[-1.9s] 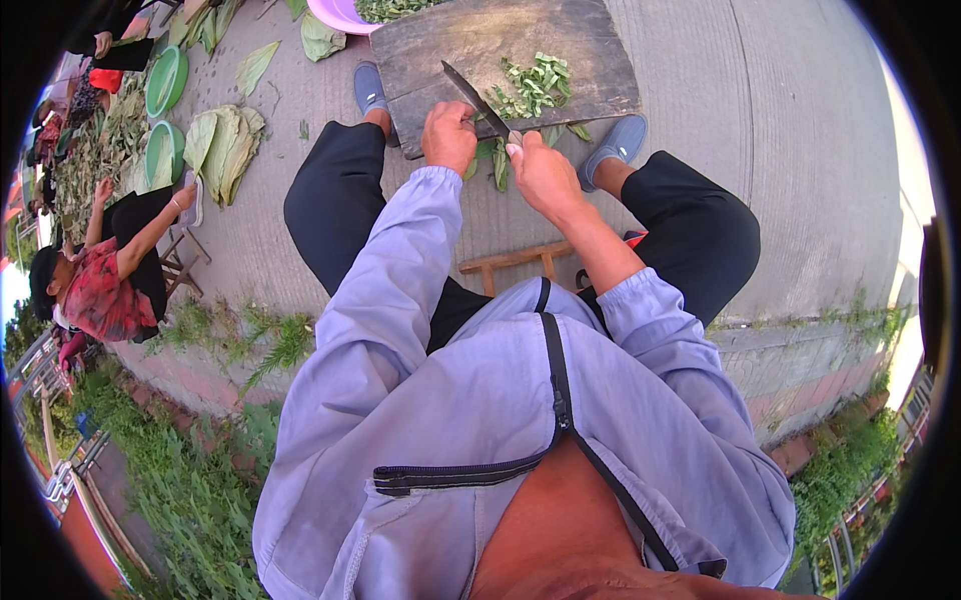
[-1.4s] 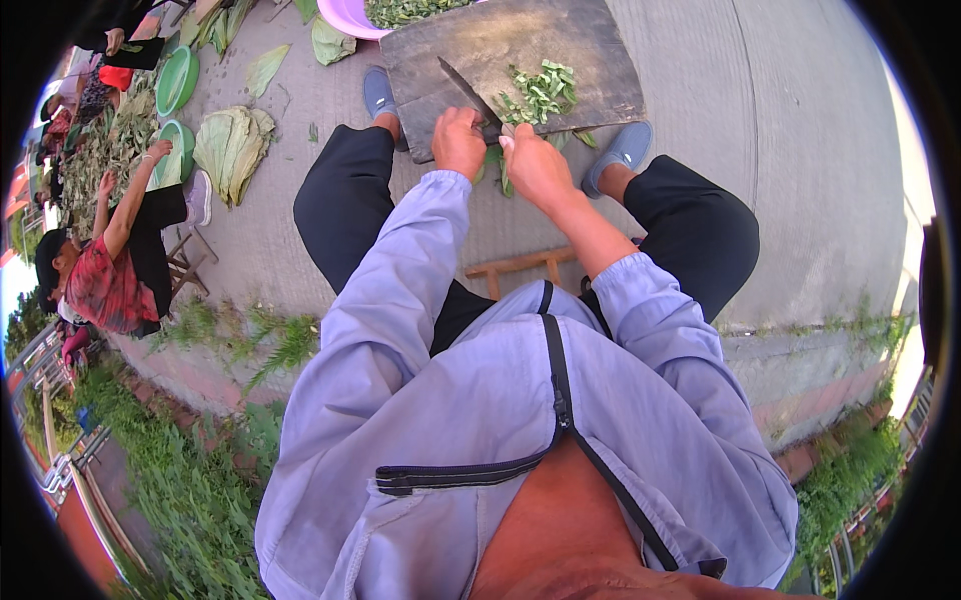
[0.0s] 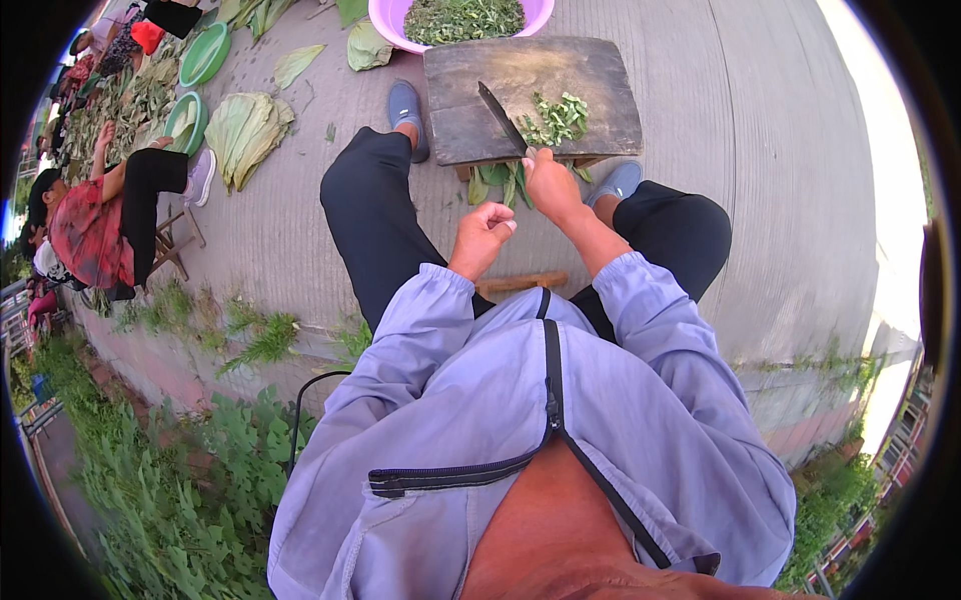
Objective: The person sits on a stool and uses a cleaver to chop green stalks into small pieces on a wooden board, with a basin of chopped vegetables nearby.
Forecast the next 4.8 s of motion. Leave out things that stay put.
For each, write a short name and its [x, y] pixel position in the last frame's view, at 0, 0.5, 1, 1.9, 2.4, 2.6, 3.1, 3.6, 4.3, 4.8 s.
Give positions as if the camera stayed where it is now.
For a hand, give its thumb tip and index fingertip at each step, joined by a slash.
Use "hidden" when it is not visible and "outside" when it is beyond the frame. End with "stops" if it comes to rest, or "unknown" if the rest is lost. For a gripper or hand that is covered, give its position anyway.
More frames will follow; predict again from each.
cleaver with wooden handle: [505, 122] [497, 111] [528, 82] [507, 116] [510, 126] [503, 121] [513, 125] [528, 114] [531, 127] [544, 146]
left hand: [513, 226]/[512, 216] [508, 226]/[506, 219] [508, 222]/[505, 217] [507, 186]/[498, 178] [498, 120]/[488, 116] [490, 115]/[482, 112] [497, 113]/[483, 111] [519, 153]/[510, 146] [534, 190]/[531, 179] [536, 189]/[533, 178]
right hand: [525, 159]/[541, 164] [517, 148]/[533, 151] [546, 130]/[553, 135] [527, 156]/[545, 161] [518, 156]/[536, 162] [517, 152]/[535, 159] [530, 161]/[546, 167] [562, 157]/[579, 152] [568, 163]/[575, 155] [596, 170]/[597, 160]

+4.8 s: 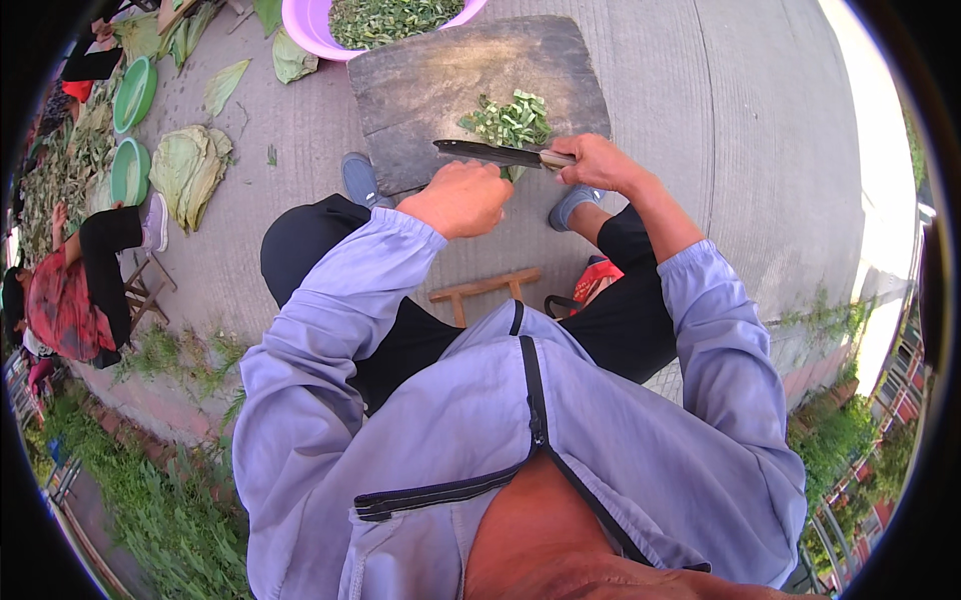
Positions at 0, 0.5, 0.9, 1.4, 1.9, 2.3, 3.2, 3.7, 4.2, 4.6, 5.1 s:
cleaver with wooden handle: [500, 154] [545, 144] [525, 117] [486, 86] [539, 74] [494, 85] [477, 110] [416, 17] [511, 39] [538, 78] [543, 86]
pile of chopped green stalk pieces: [509, 120] [509, 120] [498, 113] [468, 90] [468, 90] [456, 93] [443, 91] hidden hidden hidden hidden
left hand: [495, 216]/[490, 200] [493, 215]/[490, 200] [493, 214]/[489, 200] [489, 212]/[487, 200] [486, 213]/[486, 200] [485, 215]/[483, 200] [489, 221]/[490, 208] [492, 216]/[490, 206] [493, 213]/[490, 204] [495, 213]/[493, 200] [479, 196]/[471, 183]
right hand: [562, 178]/[563, 164] [609, 122]/[598, 119] [579, 84]/[568, 83] [562, 97]/[558, 90] [569, 129]/[573, 116] [513, 148]/[525, 133] [544, 108]/[534, 95] [489, 5]/[483, 5] [558, 87]/[563, 76] [569, 135]/[573, 120] [602, 130]/[614, 112]

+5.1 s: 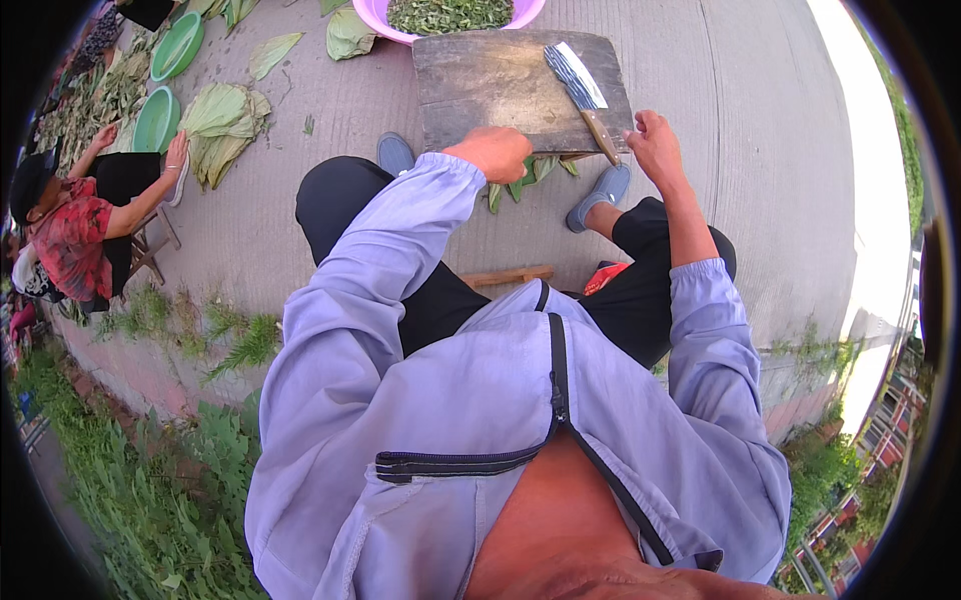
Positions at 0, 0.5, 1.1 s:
left hand: [520, 173]/[512, 163] [488, 191]/[478, 182] [502, 233]/[493, 226]
right hand: [629, 133]/[640, 120] [658, 156]/[661, 147] [638, 135]/[642, 122]

